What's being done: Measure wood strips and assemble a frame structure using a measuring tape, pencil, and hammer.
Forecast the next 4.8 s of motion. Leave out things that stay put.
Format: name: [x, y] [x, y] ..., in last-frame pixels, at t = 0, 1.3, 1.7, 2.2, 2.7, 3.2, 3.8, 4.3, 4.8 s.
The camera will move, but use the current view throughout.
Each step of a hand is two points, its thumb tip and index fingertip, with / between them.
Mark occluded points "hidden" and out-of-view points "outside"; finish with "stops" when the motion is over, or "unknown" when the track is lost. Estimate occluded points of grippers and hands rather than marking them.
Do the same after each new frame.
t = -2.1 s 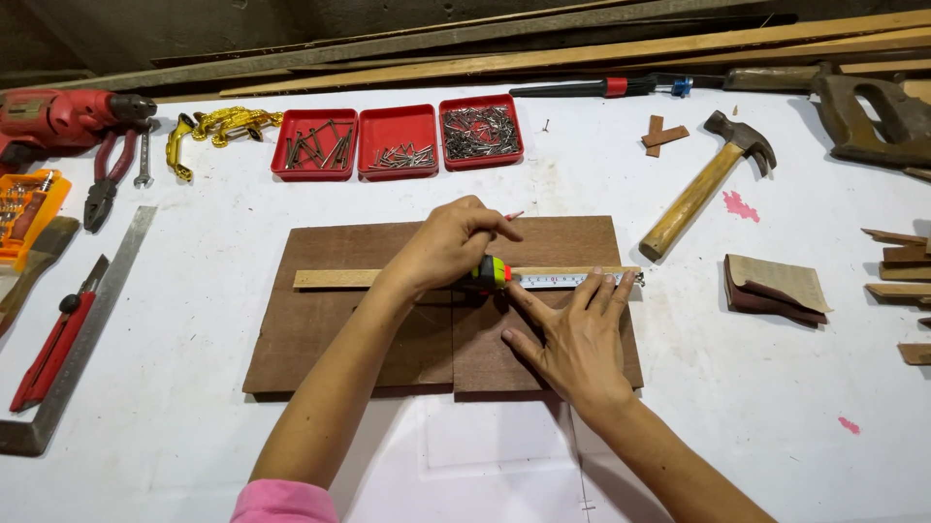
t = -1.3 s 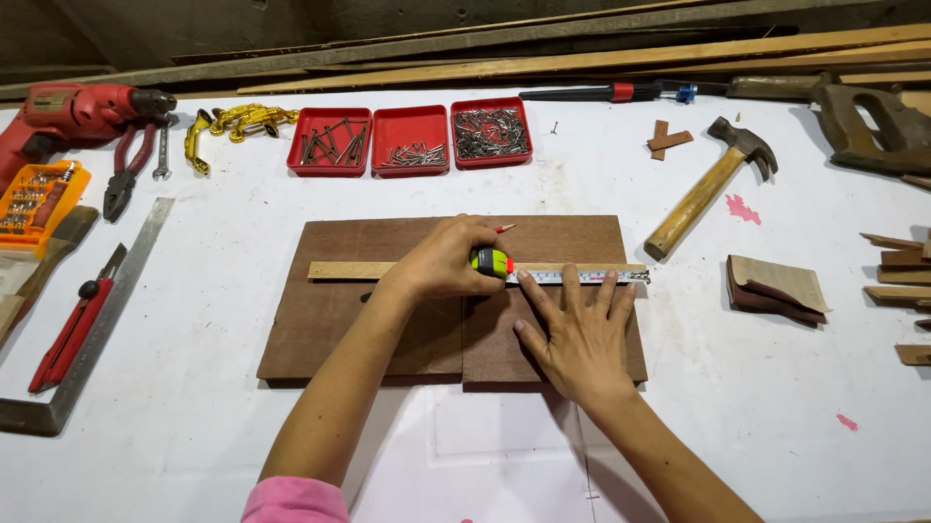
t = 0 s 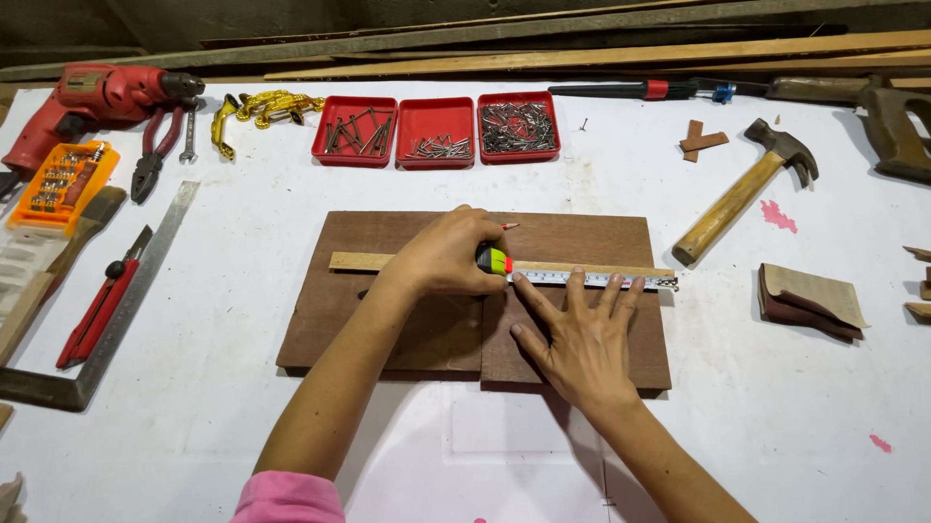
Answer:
black and neon-yellow tape measure: [493, 261] [487, 270] [487, 270] [487, 270] [487, 270] [487, 270] [498, 264] [540, 271] [595, 290]
red pencil: [508, 227] [501, 223] [507, 223] [504, 223] [501, 220] [489, 207] [481, 251] [522, 268] [576, 289]
left hand: [503, 284]/[496, 257] [514, 250]/[509, 248] [517, 250]/[515, 246] [517, 250]/[513, 246] [516, 242]/[511, 240] [512, 217]/[515, 225] [503, 287]/[504, 246] [549, 301]/[548, 261] [610, 332]/[606, 283]
right hand: [513, 330]/[517, 276] [511, 325]/[515, 273] [510, 325]/[515, 270] [510, 325]/[516, 272] [509, 326]/[516, 271] [510, 326]/[517, 270] [541, 312]/[539, 259] [597, 293]/[591, 282] [628, 333]/[631, 313]

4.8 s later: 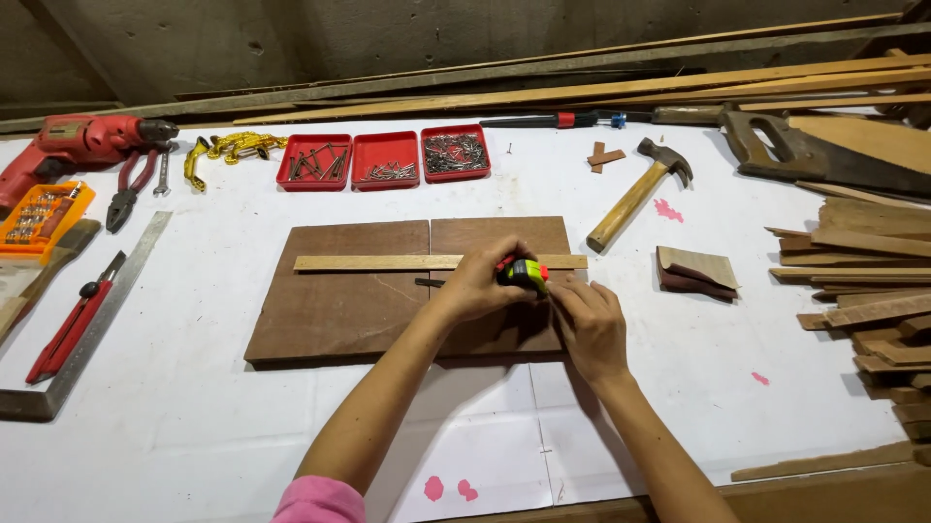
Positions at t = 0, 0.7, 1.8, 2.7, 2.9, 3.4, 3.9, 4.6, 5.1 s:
black and neon-yellow tape measure: [524, 273] [572, 236] [580, 163] [584, 171] stops
red pencil: [503, 264] [549, 205] hidden hidden hidden [513, 173] stops
left hand: [535, 299]/[528, 260] [582, 262]/[571, 213] [583, 177]/[573, 139] [517, 167]/[519, 159] [518, 158]/[518, 155] [506, 171]/[512, 155] [438, 255]/[441, 229] [298, 323]/[288, 288] [155, 374]/[139, 340]
right hand: [551, 303]/[551, 285] [593, 256]/[602, 225] [597, 160]/[603, 144] [529, 168]/[522, 151] [529, 175]/[521, 162] [518, 186]/[520, 158] [451, 265]/[449, 227] [309, 331]/[297, 286] [165, 381]/[141, 340]

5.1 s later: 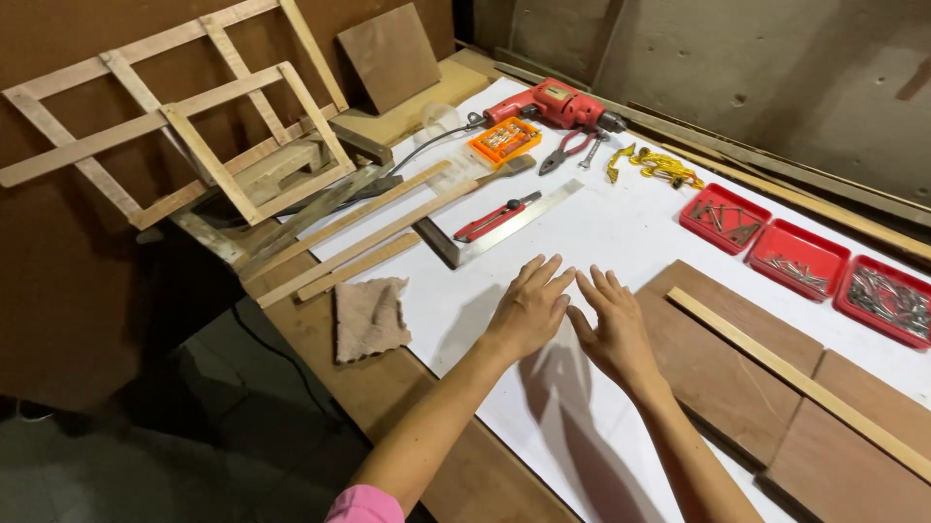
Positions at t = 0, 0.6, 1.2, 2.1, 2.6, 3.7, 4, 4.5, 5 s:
long light wood strip: [809, 386] [809, 386] [809, 386] [809, 386] [809, 386] [809, 386] [809, 386] [828, 416] [839, 410]
short wood strip: [358, 267] [358, 267] [382, 275] [468, 265] [598, 293] [781, 445] [773, 467] [768, 479] [760, 481]
left hand: [564, 300]/[572, 270] [458, 267]/[461, 243] [398, 273]/[405, 267] [492, 253]/[492, 238] [628, 293]/[635, 272] [858, 444]/[849, 418] [862, 456]/[855, 424] [863, 464]/[861, 435] [862, 469]/[858, 436]
right hand: [568, 310]/[578, 272] [466, 276]/[464, 241] [416, 269]/[404, 245] [507, 260]/[497, 231] [640, 303]/[645, 270] [858, 480]/[877, 440] [886, 490]/[899, 461] [904, 453]/[911, 432] [907, 448]/[915, 425]

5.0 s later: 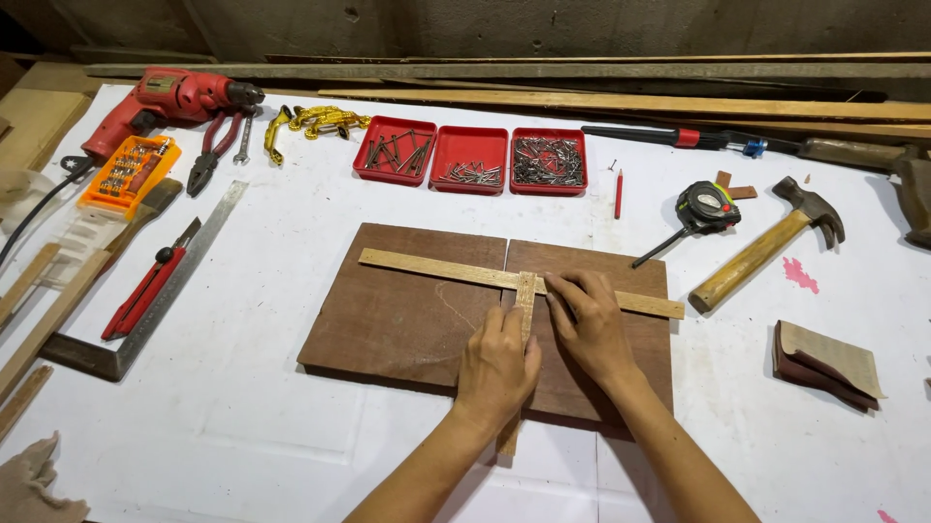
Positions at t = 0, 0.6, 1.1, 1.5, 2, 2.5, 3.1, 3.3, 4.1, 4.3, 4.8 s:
short wood strip: [515, 363] [515, 361] [511, 365] [513, 329] stops
wooden-handled claw hammer: [762, 248] [762, 248] [762, 248] [762, 248] [762, 248] [762, 248] [762, 248] [762, 248] [762, 248] [762, 248] [757, 227]
small metal nail: hidden hidden hidden hidden hidden hidden [552, 151] [575, 162] [701, 245] [736, 260] [814, 236]
left hand: [529, 338]/[518, 311] [529, 339]/[518, 311] [531, 316]/[523, 289] [543, 225]/[547, 208] [532, 167]/[540, 157] [544, 153]/[546, 150] [551, 143]/[547, 147] [568, 160]/[564, 166] [693, 248]/[686, 244] [726, 259]/[719, 251] [793, 239]/[798, 220]
right hand: [550, 298]/[548, 275] [550, 301]/[538, 277] [552, 291]/[545, 266] [563, 230]/[555, 205] [566, 168]/[555, 150] [561, 160]/[559, 151] [559, 155]/[563, 151] [583, 163]/[586, 160] [711, 248]/[714, 244] [751, 262]/[754, 258] [821, 241]/[824, 236]

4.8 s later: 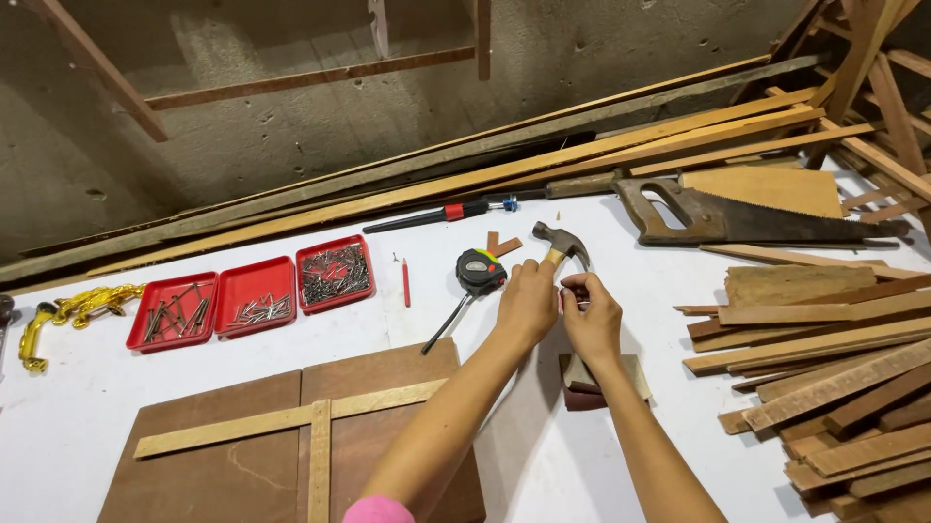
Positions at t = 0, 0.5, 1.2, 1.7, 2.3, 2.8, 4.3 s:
short wood strip: [319, 479] [319, 479] [319, 479] [319, 479] outside [317, 521] outside
wooden-handled claw hammer: [535, 283] [541, 281] [452, 351] [278, 472] [257, 499] [256, 498] [269, 502]
small metal nail: [560, 286] [573, 278] [498, 327] [342, 418] [314, 419] [317, 413] hidden
left hand: [551, 291]/[548, 274] [557, 286]/[550, 253] [479, 320]/[461, 306] [295, 432]/[285, 421] [265, 462]/[265, 435] [266, 462]/[264, 434] [263, 476]/[262, 451]
right hand: [566, 289]/[568, 284] [578, 282]/[578, 275] [500, 327]/[503, 317] [343, 420]/[345, 410] [322, 425]/[320, 420] [329, 418]/[326, 412] [326, 412]/[328, 393]

